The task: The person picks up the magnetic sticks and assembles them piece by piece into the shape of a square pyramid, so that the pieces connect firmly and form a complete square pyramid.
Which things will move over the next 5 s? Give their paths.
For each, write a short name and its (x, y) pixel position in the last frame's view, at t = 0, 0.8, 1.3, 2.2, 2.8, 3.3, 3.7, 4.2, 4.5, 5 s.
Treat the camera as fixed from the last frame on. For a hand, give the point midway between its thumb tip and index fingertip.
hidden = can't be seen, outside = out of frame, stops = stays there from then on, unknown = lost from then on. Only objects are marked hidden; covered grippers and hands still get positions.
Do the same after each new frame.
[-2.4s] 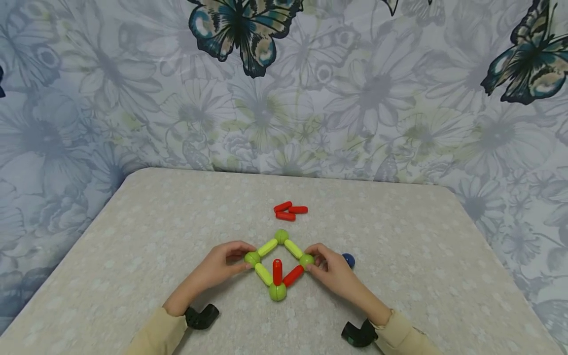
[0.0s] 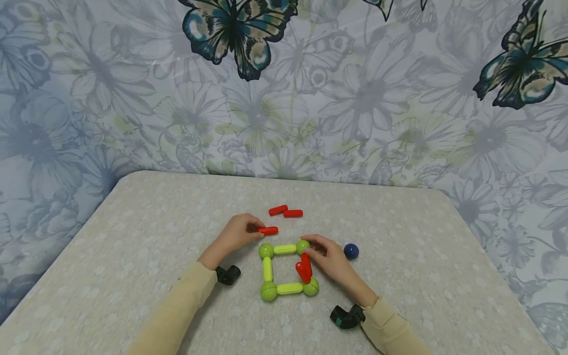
red magnetic stick: (304, 272) (304, 272) (304, 272) (304, 272) (303, 271) (308, 255) (309, 245) stops
red magnetic stick: (268, 231) (252, 244) (265, 267) (266, 271) (267, 271) (282, 280) (304, 278) (311, 277) stops
left hand: (257, 232) (243, 242) (256, 257) (255, 248) (262, 248) (255, 263) (263, 278) (266, 262) (268, 208) (268, 212)
right hand: (297, 244) (295, 243) (295, 243) (296, 243) (303, 285) (308, 260) (306, 244) stops

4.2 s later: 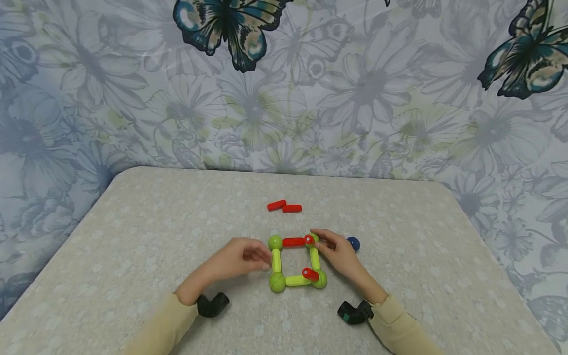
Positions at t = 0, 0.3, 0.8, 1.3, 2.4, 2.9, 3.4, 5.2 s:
red magnetic stick: (310, 240) (309, 241) (309, 241) (309, 241) (309, 241) (309, 241) (309, 241) (282, 238)
red magnetic stick: (310, 274) (310, 275) (310, 275) (310, 275) (310, 275) (310, 275) (310, 275) (316, 246)
red magnetic stick: (277, 205) (277, 205) (277, 205) (267, 210) (264, 247) (274, 267) (273, 266) (303, 277)
left hand: (264, 260) (266, 204) (266, 208) (254, 212) (254, 235) (266, 257) (264, 250) unknown

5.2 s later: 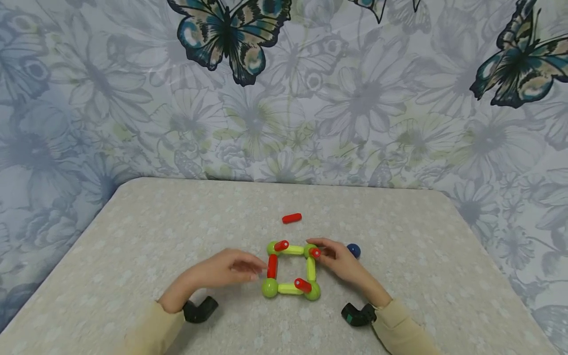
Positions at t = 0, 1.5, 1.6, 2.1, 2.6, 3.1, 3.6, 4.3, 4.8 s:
red magnetic stick: (292, 218) (269, 225) (266, 227) (256, 245) (263, 266) (267, 269) (266, 269) (268, 281) (276, 275)
right hand: (304, 248) (303, 249) (303, 249) (303, 248) (304, 248) (304, 248) (304, 248) (295, 286) (291, 274)

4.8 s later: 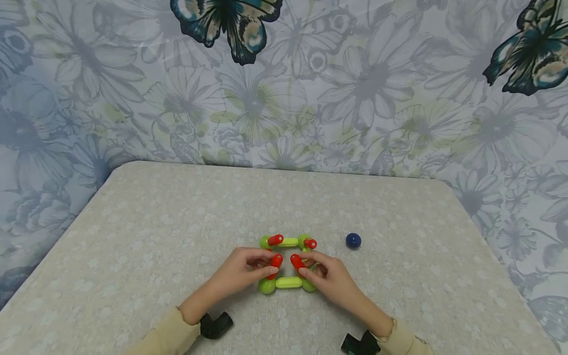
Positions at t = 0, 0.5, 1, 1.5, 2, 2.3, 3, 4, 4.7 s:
dark blue magnetic ball: (353, 241) (353, 241) (353, 241) (353, 241) (353, 241) (353, 241) (353, 241) (296, 239) (288, 249)
left hand: (272, 265) (276, 261) (274, 260) (265, 236) (268, 245) stops
right hand: (290, 264) (289, 263) (295, 261) (302, 243) (294, 243) (292, 243) (318, 232) (287, 238) (277, 250)

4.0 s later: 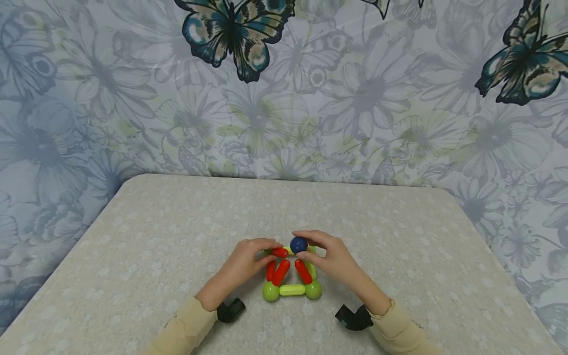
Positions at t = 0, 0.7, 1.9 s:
dark blue magnetic ball: (299, 245) (292, 255) (292, 255)
right hand: (291, 244) (282, 256) (286, 261)

